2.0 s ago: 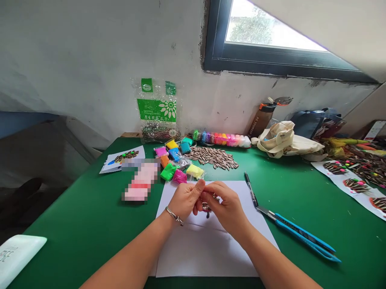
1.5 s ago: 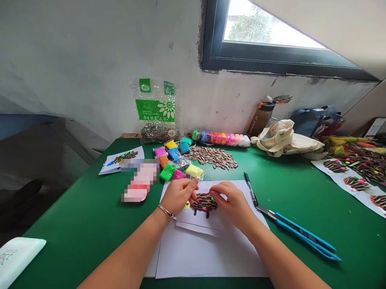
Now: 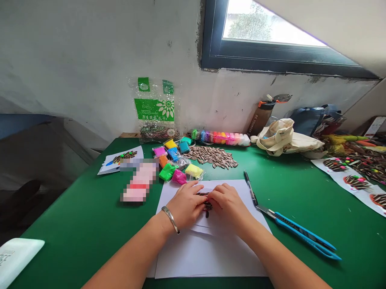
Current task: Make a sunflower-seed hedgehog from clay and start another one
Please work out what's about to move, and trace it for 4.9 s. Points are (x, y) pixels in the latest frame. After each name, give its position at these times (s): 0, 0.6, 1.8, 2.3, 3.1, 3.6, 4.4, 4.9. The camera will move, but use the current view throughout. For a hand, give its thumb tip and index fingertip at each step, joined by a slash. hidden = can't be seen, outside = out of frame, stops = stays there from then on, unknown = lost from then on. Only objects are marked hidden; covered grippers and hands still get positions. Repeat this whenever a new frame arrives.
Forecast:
left hand: (205, 204)/(209, 203) (199, 203)/(210, 201) (201, 201)/(210, 203) (201, 202)/(207, 203) (199, 198)/(205, 201) (191, 206)/(197, 201) (193, 204)/(198, 204) (193, 203)/(197, 203)
right hand: (210, 197)/(208, 203) (216, 193)/(213, 197) (208, 200)/(206, 203) (210, 203)/(207, 208) (215, 195)/(211, 197) (221, 198)/(211, 190) (223, 196)/(213, 189) (203, 206)/(196, 206)

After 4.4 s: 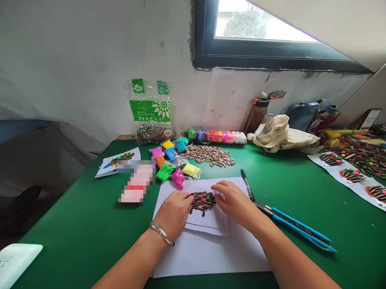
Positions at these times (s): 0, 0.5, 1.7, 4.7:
paper card with clay and sunflower-seed hedgehog: (200, 206) (200, 206) (199, 205) (120, 158)
left hand: (190, 203)/(195, 203) (190, 202)/(194, 202) (184, 196)/(186, 194) (102, 154)/(99, 150)
right hand: (219, 194)/(209, 188) (200, 205)/(193, 205) (219, 191)/(214, 194) (212, 188)/(210, 191)

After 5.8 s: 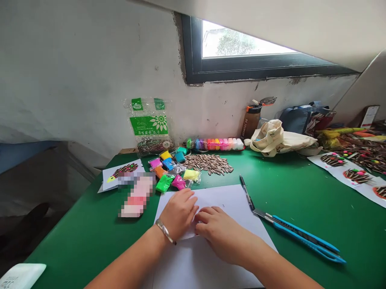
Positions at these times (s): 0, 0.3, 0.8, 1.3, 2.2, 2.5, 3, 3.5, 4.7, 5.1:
small white paper card: (196, 222) (201, 222) (205, 222) (195, 220) stops
black pen: (247, 193) (247, 193) (245, 187) (229, 194) (228, 202) (220, 190) (212, 199) (221, 204) (223, 206) (224, 201)
left hand: (195, 204)/(199, 199) (199, 227)/(203, 215) (209, 241)/(212, 218) (207, 237)/(210, 218) (203, 237)/(206, 213) (206, 241)/(211, 219) (214, 246)/(220, 221) (199, 235)/(199, 208) unknown
right hand: (206, 236)/(201, 239) (207, 236)/(207, 238) (243, 188)/(241, 177) (230, 188)/(224, 189) (225, 201)/(225, 206) (224, 192)/(217, 185) (210, 189)/(202, 193) (209, 202)/(207, 202) (212, 202)/(209, 202) (212, 198)/(210, 199)

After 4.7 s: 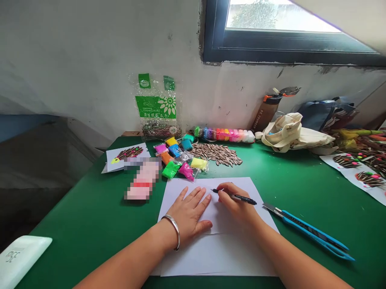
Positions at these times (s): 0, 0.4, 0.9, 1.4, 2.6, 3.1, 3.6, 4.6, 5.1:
black pen: (235, 197) (236, 192) (231, 201) (229, 202) (224, 203) (224, 202) (229, 198) (244, 190) (247, 190)
right hand: (221, 192)/(218, 191) (223, 188)/(220, 189) (217, 202)/(214, 203) (216, 203)/(214, 206) (211, 204)/(207, 205) (212, 202)/(209, 204) (216, 197)/(215, 200) (232, 191)/(233, 196) (236, 192)/(236, 197)

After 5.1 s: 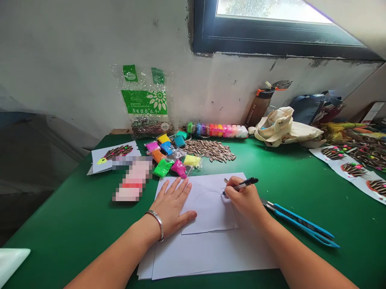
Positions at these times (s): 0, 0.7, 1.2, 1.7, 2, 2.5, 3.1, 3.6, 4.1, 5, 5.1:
black pen: (240, 186) (228, 200) (220, 205) (223, 205) (228, 200) (234, 195) (239, 188) (241, 184) stops
right hand: (230, 189)/(230, 194) (215, 201)/(212, 203) (209, 206)/(203, 207) (211, 208)/(207, 211) (218, 205)/(216, 210) (226, 201)/(226, 205) (232, 194)/(232, 198) (232, 190)/(234, 194) stops

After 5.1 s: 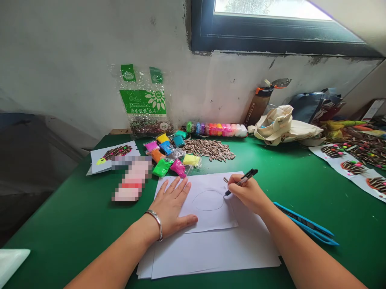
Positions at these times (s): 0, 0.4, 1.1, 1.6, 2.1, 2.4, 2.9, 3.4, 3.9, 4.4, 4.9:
black pen: (241, 183) (241, 183) (240, 183) (242, 182) (241, 182) (248, 174) (218, 201) (216, 208) (216, 207) (215, 209) (214, 211)
right hand: (232, 187)/(233, 192) (232, 188)/(233, 193) (232, 188)/(233, 192) (232, 186)/(234, 191) (231, 187)/(234, 192) (234, 172)/(232, 176) (204, 201)/(201, 200) (204, 205)/(201, 208) (203, 204)/(201, 207) (203, 206)/(202, 210) (202, 209)/(199, 212)

